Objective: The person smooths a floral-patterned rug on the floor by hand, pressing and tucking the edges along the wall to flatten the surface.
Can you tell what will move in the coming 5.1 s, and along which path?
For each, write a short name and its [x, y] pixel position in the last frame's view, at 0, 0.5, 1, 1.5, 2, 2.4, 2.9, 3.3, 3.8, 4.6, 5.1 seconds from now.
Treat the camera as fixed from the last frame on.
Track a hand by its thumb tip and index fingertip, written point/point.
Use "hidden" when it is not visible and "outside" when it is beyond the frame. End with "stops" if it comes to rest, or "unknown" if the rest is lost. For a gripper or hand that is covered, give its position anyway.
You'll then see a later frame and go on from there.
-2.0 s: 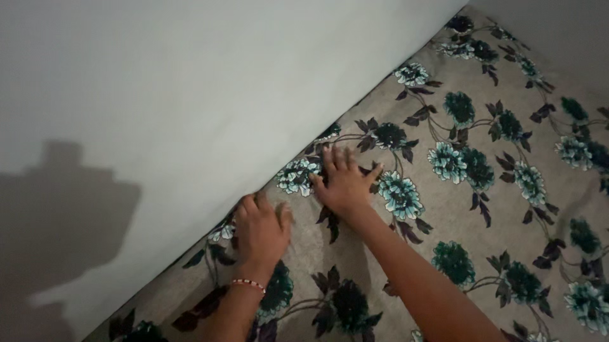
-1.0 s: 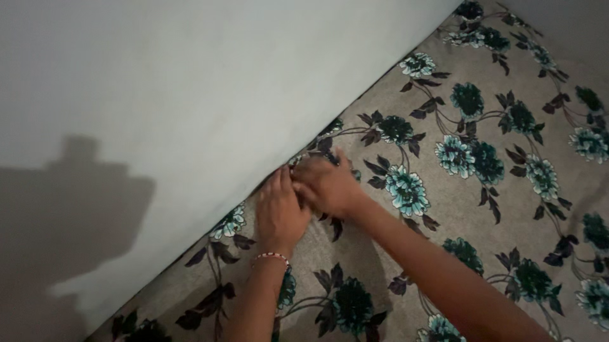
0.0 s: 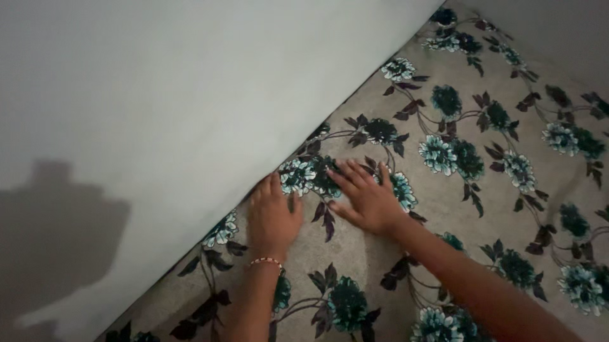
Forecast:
beige floral-patterned rug: [428, 209] [435, 208] [429, 205] [422, 207] [419, 206] [415, 212] [415, 215] [418, 203] [466, 211] [481, 207] [462, 183]
left hand: [298, 190]/[270, 170] [297, 192]/[275, 171] [297, 192]/[274, 172] [295, 191]/[273, 171] [296, 194]/[272, 172] [296, 194]/[274, 171] [295, 194]/[274, 171] [295, 189]/[270, 167] [291, 238]/[266, 222] [349, 200]/[319, 175] [344, 148]/[313, 133]
right hand: [335, 206]/[333, 171] [400, 178]/[417, 150] [361, 141]/[396, 129] [302, 159]/[305, 144] [302, 177]/[303, 162] [296, 167]/[300, 148] [305, 149]/[313, 136] [303, 148]/[306, 135] [449, 180]/[452, 156] [468, 208]/[480, 181] [524, 219]/[561, 222]

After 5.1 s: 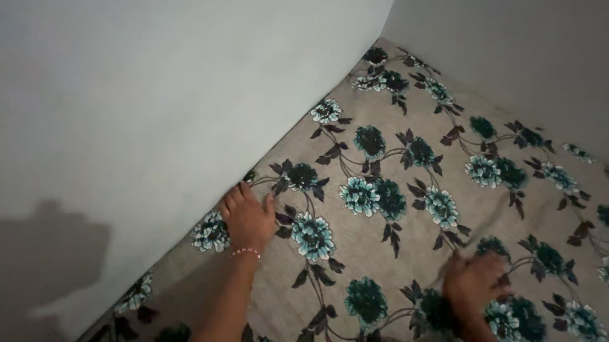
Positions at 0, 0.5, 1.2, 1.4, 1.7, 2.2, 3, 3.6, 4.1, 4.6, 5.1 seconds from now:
beige floral-patterned rug: [390, 223] [378, 206] [372, 188] [376, 188] [375, 184] [375, 186] [377, 182] [381, 174] [384, 156] [390, 151] [403, 138]
left hand: [270, 198]/[241, 184] [270, 196]/[242, 182] [265, 182]/[242, 177] [263, 180]/[250, 191] [262, 179]/[249, 188] [261, 177]/[249, 189] [262, 179]/[249, 190] [305, 156]/[287, 138] [309, 149]/[289, 134] [334, 126]/[316, 112] [331, 124]/[314, 112]
right hand: [459, 253]/[494, 254] [293, 175]/[318, 159] [268, 164]/[273, 154] [269, 160]/[273, 153] [281, 174]/[283, 161] [269, 159]/[277, 147] [293, 150]/[298, 132] [298, 128]/[306, 121] [320, 123]/[323, 109] [322, 111]/[325, 105] [342, 118]/[339, 99]

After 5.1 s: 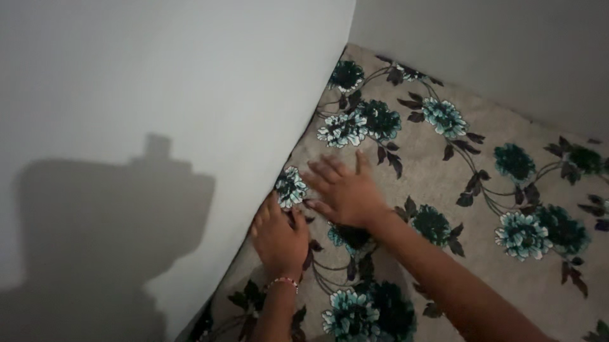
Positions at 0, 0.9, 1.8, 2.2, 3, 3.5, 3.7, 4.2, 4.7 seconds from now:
beige floral-patterned rug: [400, 219] [412, 219] [417, 225] [411, 226] [411, 219] [414, 222] [420, 224] stops
right hand: [310, 202]/[302, 168] [357, 169]/[370, 143] [289, 163]/[296, 142] [284, 164]/[296, 136] [291, 183]/[297, 160] [327, 181]/[335, 154] [392, 187]/[411, 159] [392, 181]/[397, 154] [390, 180]/[395, 154]

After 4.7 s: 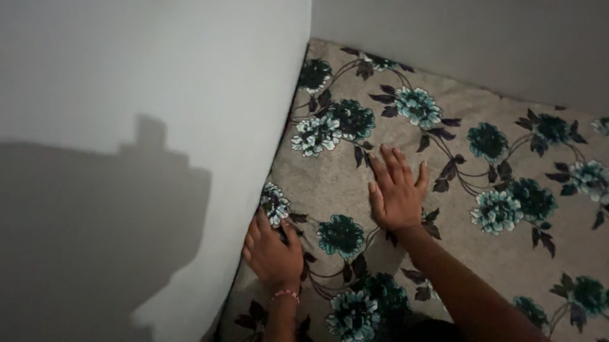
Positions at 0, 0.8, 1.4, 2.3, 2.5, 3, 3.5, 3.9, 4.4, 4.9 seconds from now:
beige floral-patterned rug: [409, 209] [373, 232] [254, 326] [361, 239] [366, 215] [369, 207] [371, 206] [369, 204] [369, 200] [373, 193]
left hand: [286, 222]/[257, 209] [324, 220]/[296, 204] [416, 181]/[391, 168] [304, 223]/[264, 217] [299, 209]/[268, 209] [285, 207]/[271, 208] [283, 208]/[270, 209] [287, 209]/[272, 209] [281, 211]/[274, 207] [301, 205]/[276, 189]
right hand: [372, 184]/[374, 156] [416, 164]/[432, 134] [458, 133]/[482, 107] [344, 188]/[341, 142] [325, 178]/[317, 143] [315, 140]/[308, 126] [309, 127]/[303, 121] [303, 127]/[296, 121] [322, 185]/[306, 165] [293, 154]/[290, 141]

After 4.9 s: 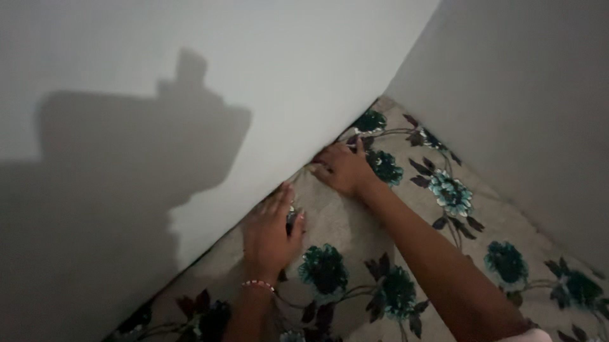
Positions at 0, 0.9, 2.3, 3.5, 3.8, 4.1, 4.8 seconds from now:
beige floral-patterned rug: [366, 252] [375, 243] [377, 241] [417, 291] [421, 293] [419, 279] [414, 257]
left hand: [300, 212]/[286, 186] [363, 167]/[333, 148] [349, 157]/[336, 157] [368, 233]/[352, 200] [376, 231]/[352, 201] [424, 209]/[421, 179] [435, 168]/[438, 138]
right hand: [316, 168]/[319, 159] [353, 140]/[365, 119] [398, 144]/[405, 120] [508, 302]/[532, 266] [504, 292]/[525, 258] [503, 286]/[524, 252] [513, 268]/[522, 248]

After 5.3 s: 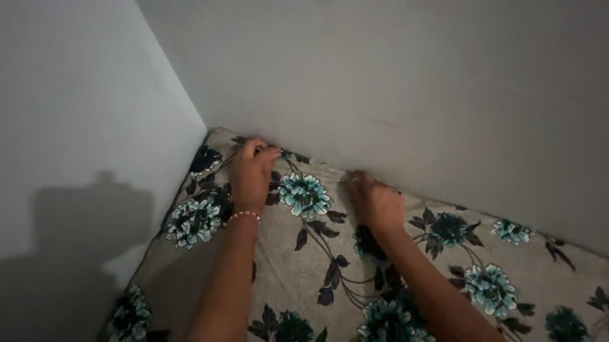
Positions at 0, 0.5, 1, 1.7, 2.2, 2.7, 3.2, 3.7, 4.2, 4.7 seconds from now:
beige floral-patterned rug: [314, 261] [315, 260] [329, 256] [361, 263] [378, 267] [398, 279] [384, 272] [362, 269] [355, 264] [357, 261]
left hand: [273, 158]/[276, 148] [283, 158]/[278, 149] [286, 153]/[278, 146] [290, 157]/[285, 153] [368, 197]/[360, 183] [381, 209]/[366, 183] [378, 212]/[377, 186] [366, 205]/[368, 183] [251, 145]/[260, 140] [263, 149]/[240, 146]
right hand: [351, 186]/[358, 177] [355, 181]/[360, 177] [353, 194]/[355, 180] [392, 209]/[393, 189] [408, 211]/[414, 200] [408, 212]/[420, 206] [406, 216]/[418, 202] [380, 211]/[388, 189] stops

